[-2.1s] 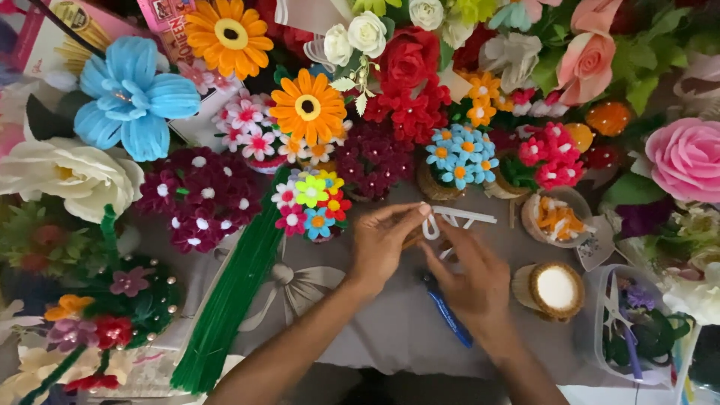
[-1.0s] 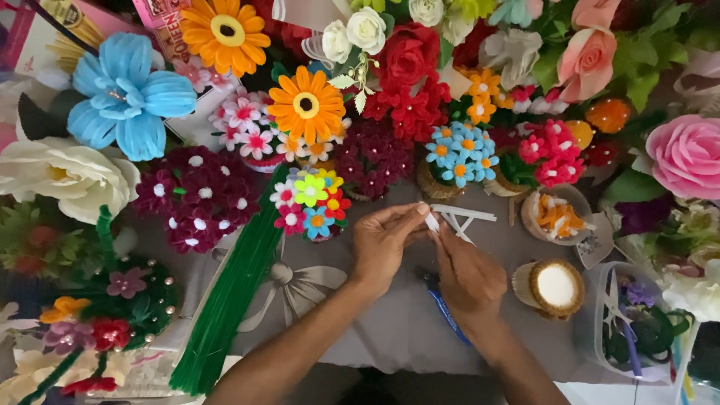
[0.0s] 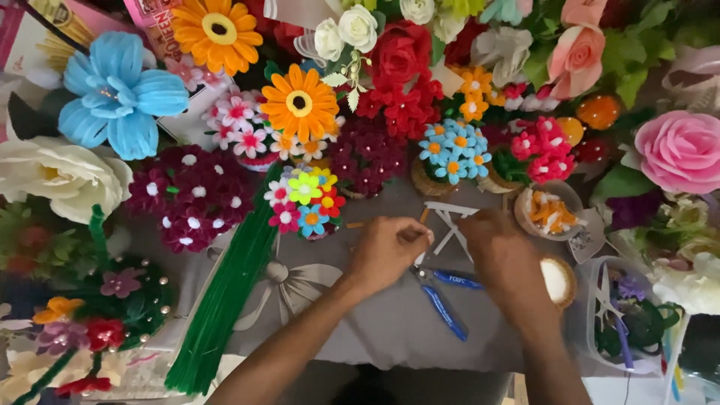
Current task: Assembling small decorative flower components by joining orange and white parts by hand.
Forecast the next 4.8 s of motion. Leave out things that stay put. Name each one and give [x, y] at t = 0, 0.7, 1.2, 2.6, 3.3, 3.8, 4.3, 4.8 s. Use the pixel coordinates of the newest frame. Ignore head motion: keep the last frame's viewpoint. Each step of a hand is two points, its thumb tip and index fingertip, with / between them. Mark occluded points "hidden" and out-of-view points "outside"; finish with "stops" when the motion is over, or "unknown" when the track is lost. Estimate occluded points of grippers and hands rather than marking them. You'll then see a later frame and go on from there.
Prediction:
white pipe cleaner piece: [456, 208] [455, 214] [473, 217] [484, 206] [479, 208] [472, 209] [439, 209] [433, 212]
left hand: [430, 239]/[432, 234] [426, 240]/[431, 229] [442, 231]/[445, 219] [447, 230]/[446, 232] [434, 215]/[436, 215] [446, 226]/[444, 210] [437, 216]/[433, 206] [436, 219]/[430, 203]
right hand: [467, 235]/[457, 232] [465, 227]/[462, 218] [485, 216]/[486, 212] [500, 201]/[502, 198] [497, 205]/[499, 204] [491, 206]/[493, 205] [445, 225]/[447, 210] [439, 228]/[434, 210]

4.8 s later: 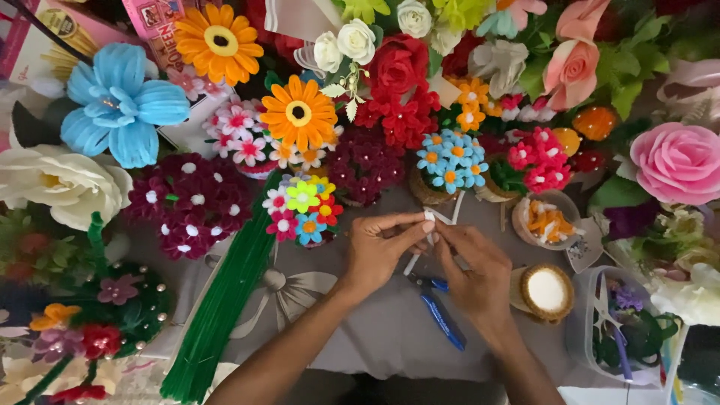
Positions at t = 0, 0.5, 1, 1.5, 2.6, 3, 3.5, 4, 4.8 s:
white pipe cleaner piece: [430, 222] [430, 221] [428, 221] [429, 222] [424, 226] [424, 226] [422, 225] [422, 225] [435, 238]
left hand: [433, 228]/[427, 213] [435, 227]/[429, 212] [434, 227]/[428, 213] [432, 226]/[431, 213] [422, 218]/[423, 210] [418, 212]/[413, 207] [423, 213]/[418, 209] [419, 212]/[415, 209] [421, 224]/[420, 225]
right hand: [436, 238]/[431, 220] [434, 236]/[432, 218] [434, 237]/[431, 217] [437, 239]/[429, 220] [426, 237]/[423, 221] [424, 239]/[428, 220] [427, 241]/[427, 228] [425, 241]/[426, 230] [455, 256]/[447, 252]

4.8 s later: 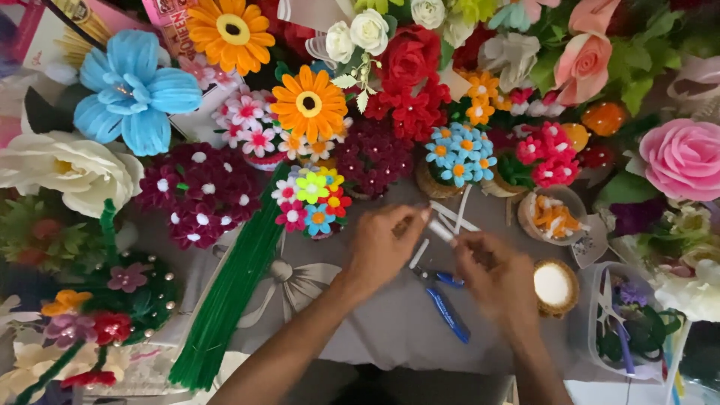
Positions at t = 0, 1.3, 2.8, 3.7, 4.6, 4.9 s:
white pipe cleaner piece: [441, 231] [438, 259] stops
orange pipe cleaner piece: hidden [450, 215] [445, 219] [434, 213] [432, 219] [433, 221]
left hand: [428, 217]/[425, 218] [432, 231]/[436, 229] [432, 213]/[428, 202] [435, 211]/[431, 190] [434, 211]/[429, 200] [437, 213]/[433, 203]
right hand: [460, 250]/[452, 245] [442, 224]/[445, 224] [450, 216]/[455, 205] [436, 226]/[432, 220] [438, 222]/[435, 218] [440, 221]/[437, 216]

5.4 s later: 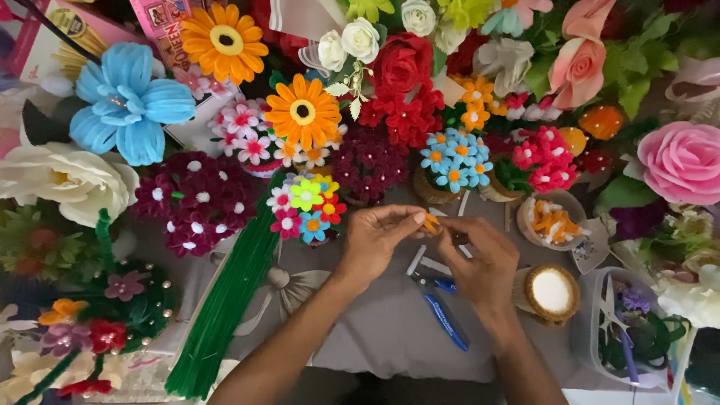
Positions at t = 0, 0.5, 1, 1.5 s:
left hand: [428, 217]/[427, 210] [427, 226]/[429, 223] [429, 233]/[429, 227] [431, 226]/[431, 219]

